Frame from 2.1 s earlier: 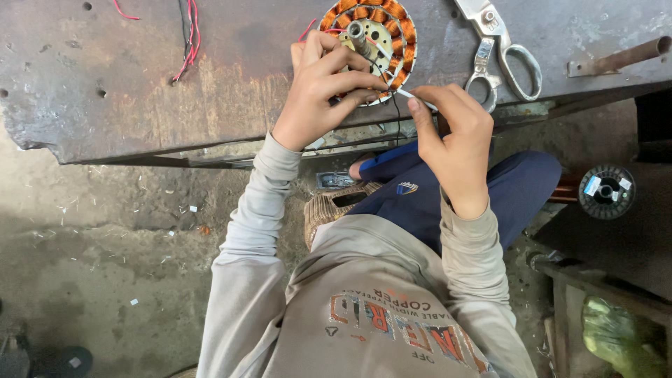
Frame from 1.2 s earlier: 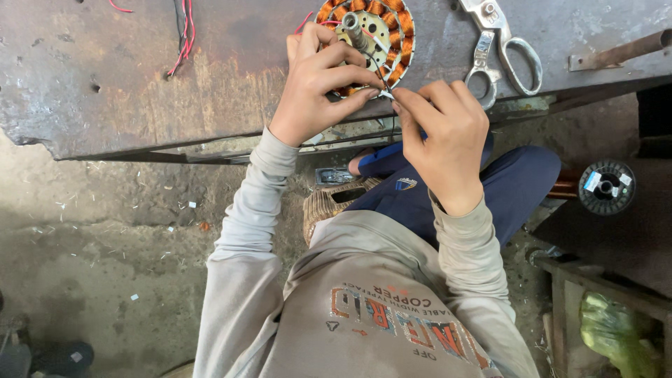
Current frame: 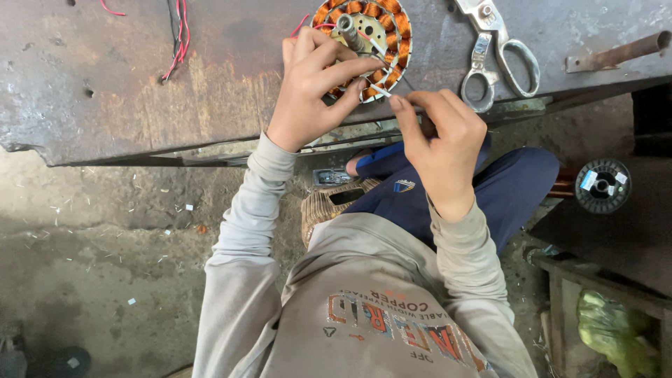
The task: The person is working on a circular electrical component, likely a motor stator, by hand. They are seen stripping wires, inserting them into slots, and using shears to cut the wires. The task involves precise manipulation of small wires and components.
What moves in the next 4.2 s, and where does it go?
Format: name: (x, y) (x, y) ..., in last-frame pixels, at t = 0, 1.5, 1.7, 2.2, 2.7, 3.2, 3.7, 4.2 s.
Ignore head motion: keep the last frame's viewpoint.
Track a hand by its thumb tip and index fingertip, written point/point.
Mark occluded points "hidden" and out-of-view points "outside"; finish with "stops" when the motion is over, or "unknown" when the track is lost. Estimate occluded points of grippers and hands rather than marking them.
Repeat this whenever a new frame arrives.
copper-wound motor stator: (361, 44) (351, 61) stops
black lead wire: (376, 65) (386, 112) (381, 112) (393, 99) (391, 104) (384, 116) (381, 125) (375, 115)
white insulating sleeve: (382, 91) (355, 101) (354, 105) (351, 104) (352, 94) hidden hidden hidden
left hand: (362, 82)/(376, 63) (355, 98)/(369, 64) (349, 102)/(368, 69) (351, 101)/(362, 72) (348, 102)/(366, 70) (351, 102)/(368, 73) (344, 100)/(363, 69) (350, 93)/(364, 69)
right hand: (398, 101)/(407, 103) (393, 147)/(380, 122) (383, 147)/(375, 127) (378, 145)/(369, 125) (384, 129)/(379, 116) (397, 106)/(394, 97) (387, 115)/(384, 103) (386, 122)/(378, 112)

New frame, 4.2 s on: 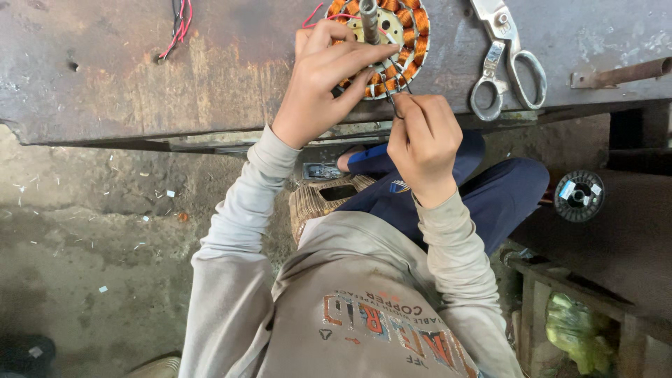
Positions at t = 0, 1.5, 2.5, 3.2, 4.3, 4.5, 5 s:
copper-wound motor stator: (377, 40) (386, 36) (370, 51) (385, 67) (399, 64) (396, 64) (391, 62)
black lead wire: (395, 101) (432, 81) (378, 76) (389, 102) (383, 92) stops
left hand: (369, 73)/(391, 48) (373, 63)/(370, 40) (361, 95)/(349, 80) (373, 135)/(371, 123) (364, 115)/(356, 101) (356, 114)/(348, 97) (351, 107)/(343, 86)
right hand: (404, 110)/(398, 98) (429, 102)/(431, 62) (389, 70)/(398, 69) (411, 84)/(416, 84) (434, 77)/(433, 76) (439, 76)/(435, 75) (454, 71)/(447, 75)

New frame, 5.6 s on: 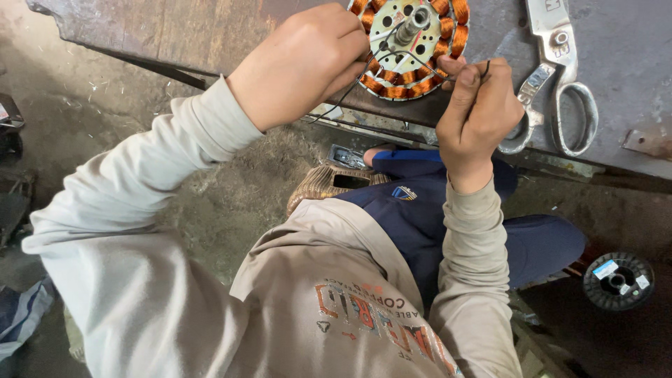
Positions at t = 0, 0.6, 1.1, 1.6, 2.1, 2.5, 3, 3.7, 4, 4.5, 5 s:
copper-wound motor stator: (406, 40) (410, 39) (411, 40) (412, 39) (422, 38) (421, 42) (413, 45) (408, 43) (412, 41) (413, 41) (409, 36)
black lead wire: (388, 54) (391, 45) (386, 48) (390, 46) (398, 38) (394, 36) (359, 74) (345, 76) (344, 70) (345, 70) (426, 72)
left hand: (355, 73)/(349, 58) (358, 60)/(348, 47) (359, 54)/(344, 36) (352, 39)/(347, 28) (359, 39)/(357, 25) (364, 44)/(357, 31) (333, 70)/(355, 61) (339, 73)/(341, 60) (345, 57)/(346, 50) (352, 64)/(343, 50) (373, 54)/(364, 48)
right hand: (469, 64)/(466, 71) (458, 68)/(455, 79) (454, 69)/(454, 81) (454, 70)/(456, 82) (455, 70)/(457, 82) (456, 72)/(460, 82) (465, 62)/(464, 54) (455, 60)/(455, 55) (455, 58)/(458, 53) (462, 59)/(463, 52) (441, 70)/(468, 51)

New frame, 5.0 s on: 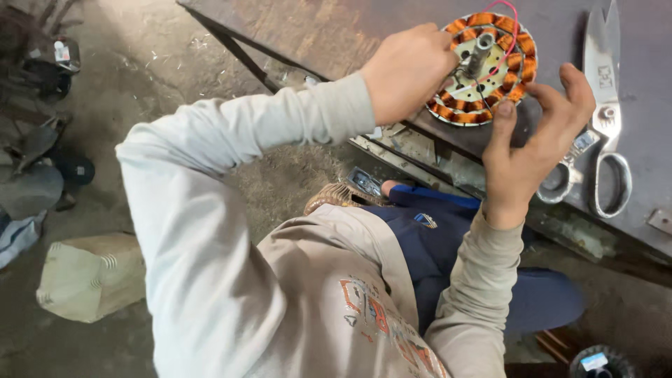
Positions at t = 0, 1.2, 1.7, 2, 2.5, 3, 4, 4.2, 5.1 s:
copper-wound motor stator: (481, 69) (489, 69) (491, 68) (487, 68) (489, 64) (483, 65) (453, 16) (450, 18) outside
black lead wire: (485, 103) (490, 126) (431, 102) (425, 99) (429, 95) (418, 94) (433, 110) (425, 109) (431, 43)
red lead wire: (514, 26) (514, 26) (514, 26) (514, 26) (514, 26) (514, 26) outside outside outside
left hand: (445, 76)/(439, 69) (450, 76)/(445, 64) (458, 80)/(458, 61) (461, 75)/(467, 55) (457, 73)/(458, 55) (453, 61)/(460, 45) (436, 58)/(453, 32) (434, 60)/(471, 34) (462, 29)/(480, 7)
right hand: (502, 101)/(530, 90) (468, 114)/(545, 70) (464, 115)/(542, 69) (465, 113)/(539, 69) (468, 111)/(544, 66) (485, 114)/(544, 63) outside (478, 49)/(480, 37) (463, 74)/(486, 33)

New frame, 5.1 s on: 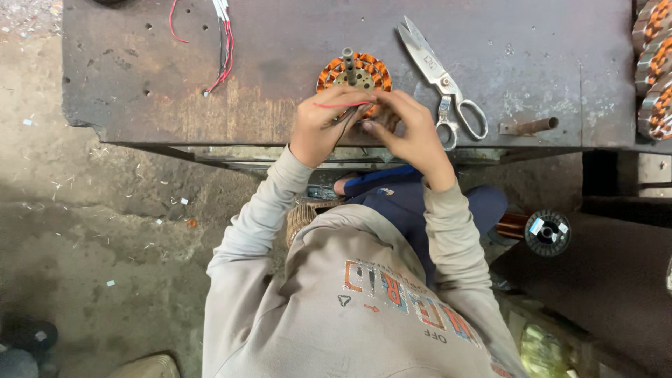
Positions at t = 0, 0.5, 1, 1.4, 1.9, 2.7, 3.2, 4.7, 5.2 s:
copper-wound motor stator: (354, 86) (371, 99) stops
large metal shears: (445, 83) (445, 83) (450, 92) (450, 112) (462, 104) (427, 46) (427, 60) (424, 119) (422, 112)
black lead wire: (344, 121) (393, 58) (372, 54) (372, 65) (372, 41) (367, 77) (375, 67) (390, 75) (366, 77)
red lead wire: (346, 104) (384, 53) (377, 38) (374, 63) (375, 42) (372, 77) (378, 73) (391, 85) (367, 82)
left hand: (363, 111)/(368, 97) (371, 104)/(374, 73) (369, 49)/(377, 40) (370, 31)/(379, 24) (371, 29)/(380, 23) (367, 42)/(367, 34) (372, 53)/(370, 42) (382, 53)/(387, 44) (363, 42)/(366, 28)
right hand: (372, 126)/(373, 97) (378, 77)/(372, 83) (441, 111)/(463, 85) (455, 163)/(469, 142) (447, 138)/(469, 141) (428, 105)/(463, 66) (479, 99)/(485, 72) (450, 155)/(467, 143) (438, 149)/(462, 136)

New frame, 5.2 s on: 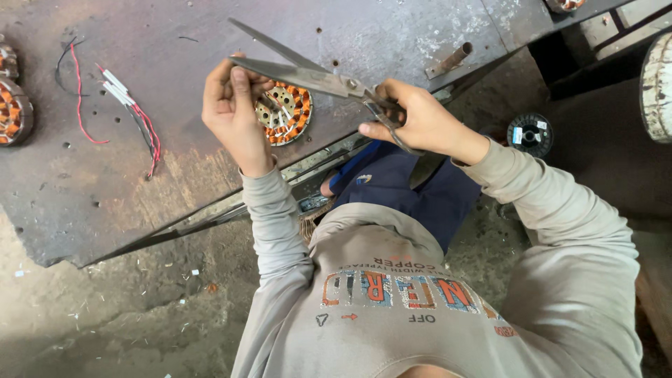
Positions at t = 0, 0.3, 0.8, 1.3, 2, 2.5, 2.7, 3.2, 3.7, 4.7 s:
large metal shears: (353, 87) (344, 72) (309, 62) (315, 58) (324, 64) (322, 69) (326, 70) (348, 47) (325, 71) (321, 72)
black lead wire: (260, 100) (257, 96) (256, 66) (263, 65) (269, 69) (273, 72) (271, 73) (259, 78) hidden hidden
red lead wire: (266, 103) (263, 99) (255, 69) hidden hidden (273, 70) (269, 71) hidden hidden hidden
left hand: (237, 71)/(235, 55) (243, 76)/(241, 62) (257, 86)/(250, 70) (266, 90)/(259, 72) (269, 91)/(268, 84) (274, 98)/(264, 80) (274, 97)/(271, 84) (258, 87)/(255, 73) (267, 91)/(262, 80) (263, 101)/(254, 78)
right hand: (363, 134)/(381, 109) (355, 120)/(375, 83) (337, 119)/(346, 56) (357, 95)/(358, 53) (375, 85)/(371, 67) (364, 103)/(357, 61) (375, 95)/(367, 64) (366, 97)/(378, 67) (360, 113)/(360, 74) (369, 104)/(360, 66)

